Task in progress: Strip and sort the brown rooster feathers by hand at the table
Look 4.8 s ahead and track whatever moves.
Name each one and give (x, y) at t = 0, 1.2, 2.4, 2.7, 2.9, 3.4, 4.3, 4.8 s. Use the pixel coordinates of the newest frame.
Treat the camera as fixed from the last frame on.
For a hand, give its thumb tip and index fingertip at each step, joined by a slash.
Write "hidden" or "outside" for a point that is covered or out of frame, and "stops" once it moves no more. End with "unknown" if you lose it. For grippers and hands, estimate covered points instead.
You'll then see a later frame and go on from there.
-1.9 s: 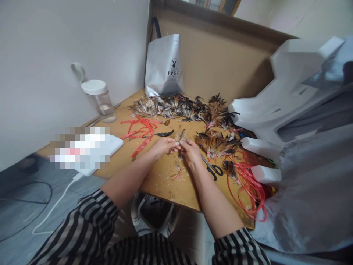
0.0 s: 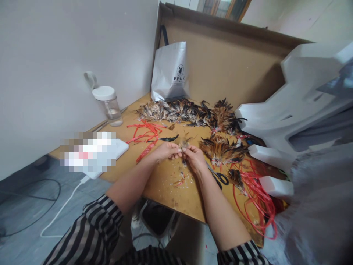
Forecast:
left hand: (182, 151)/(181, 156) (186, 150)/(184, 155) (183, 144)/(183, 146) (186, 148)/(185, 150) (186, 147)/(185, 150) (185, 147)/(185, 150) (186, 151)/(185, 157) (186, 153)/(185, 158)
right hand: (183, 149)/(186, 150) (187, 146)/(188, 150) (192, 143)/(190, 146) (189, 145)/(190, 149) (189, 145)/(189, 148) (188, 145)/(188, 146) (185, 148)/(186, 150) (185, 149)/(186, 154)

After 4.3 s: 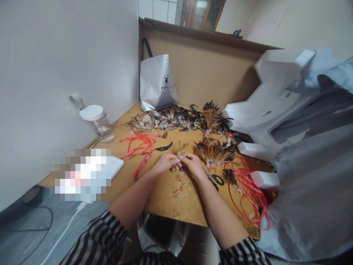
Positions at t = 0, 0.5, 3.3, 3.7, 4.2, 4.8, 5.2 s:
small tuft of brown feathers: (181, 152) (181, 153) (170, 142) (161, 139) (164, 140) (166, 142) (170, 146)
large handful of brown feathers: hidden hidden (163, 109) (178, 156) (176, 178) stops
left hand: (181, 160)/(181, 165) (182, 161)/(181, 166) (171, 148)/(172, 153) (165, 144)/(166, 148) (168, 145)/(169, 149) (168, 146)/(170, 146) (173, 151)/(173, 151)
right hand: (180, 157)/(181, 158) (180, 158)/(182, 162) (172, 118)/(176, 121) (183, 158)/(187, 161) (186, 158)/(187, 160) (186, 166)/(192, 171) (182, 172)/(187, 175)

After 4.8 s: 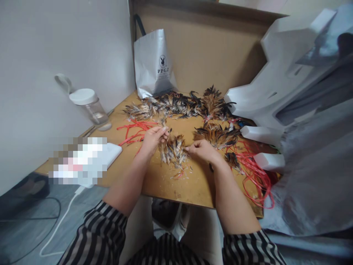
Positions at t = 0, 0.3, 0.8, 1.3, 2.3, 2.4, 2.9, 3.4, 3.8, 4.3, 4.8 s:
small tuft of brown feathers: (164, 124) (168, 129) (167, 127) (173, 132) (178, 136) (178, 137) (180, 137) (181, 136) (181, 136) (181, 137) (163, 125)
left hand: (166, 129)/(168, 130) (171, 133)/(172, 135) (169, 133)/(170, 133) (176, 138)/(178, 140) (177, 142)/(179, 144) (177, 142)/(179, 144) (180, 144)/(181, 148) (182, 146)/(182, 151) (181, 147)/(181, 151) (181, 147)/(181, 149) (165, 130)/(166, 131)
right hand: (185, 148)/(192, 154) (182, 156)/(187, 159) (189, 142)/(191, 145) (187, 136)/(189, 139) (181, 141)/(183, 142) (182, 140)/(184, 142) (181, 140)/(183, 142) (180, 141)/(183, 146) (179, 141)/(183, 147) (178, 141)/(182, 146) (175, 148)/(174, 148)

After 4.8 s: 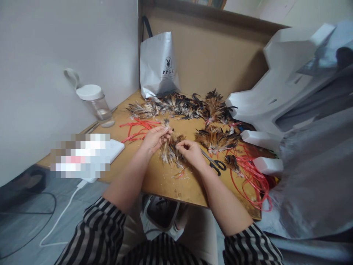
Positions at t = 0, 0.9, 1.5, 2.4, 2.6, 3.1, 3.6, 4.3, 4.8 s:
small tuft of brown feathers: (167, 124) (162, 127) (168, 135) (171, 137) (170, 136) (173, 138) (175, 138) (169, 133) (168, 134)
single brown feather: hidden hidden (177, 148) (177, 144) (181, 142) hidden hidden hidden hidden
left hand: (169, 129)/(170, 130) (164, 135)/(164, 136) (169, 141)/(170, 142) (172, 143)/(174, 144) (172, 142)/(172, 144) (174, 144)/(174, 147) (175, 144)/(173, 147) (169, 138)/(169, 142) (170, 139)/(171, 141)
right hand: (178, 148)/(177, 148) (170, 160)/(170, 162) (176, 153)/(178, 152) (176, 147)/(178, 149) (179, 144)/(181, 147) (175, 145)/(178, 146) (175, 144)/(181, 147) (172, 151)/(169, 148) (178, 145)/(175, 144)

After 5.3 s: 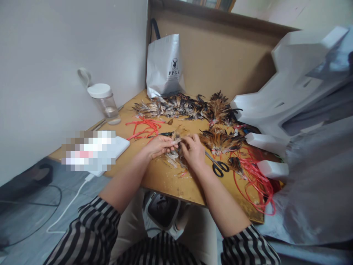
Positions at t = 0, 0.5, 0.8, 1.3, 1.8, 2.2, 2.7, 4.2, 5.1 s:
single brown feather: hidden hidden hidden hidden hidden (176, 155) (188, 137) hidden hidden
right hand: (184, 143)/(182, 139) (180, 142)/(180, 142) (182, 141)/(184, 143) (180, 141)/(181, 143) (179, 158)/(176, 157) (180, 156)/(180, 159) (187, 142)/(185, 144) (179, 142)/(182, 144) (179, 142)/(180, 146)

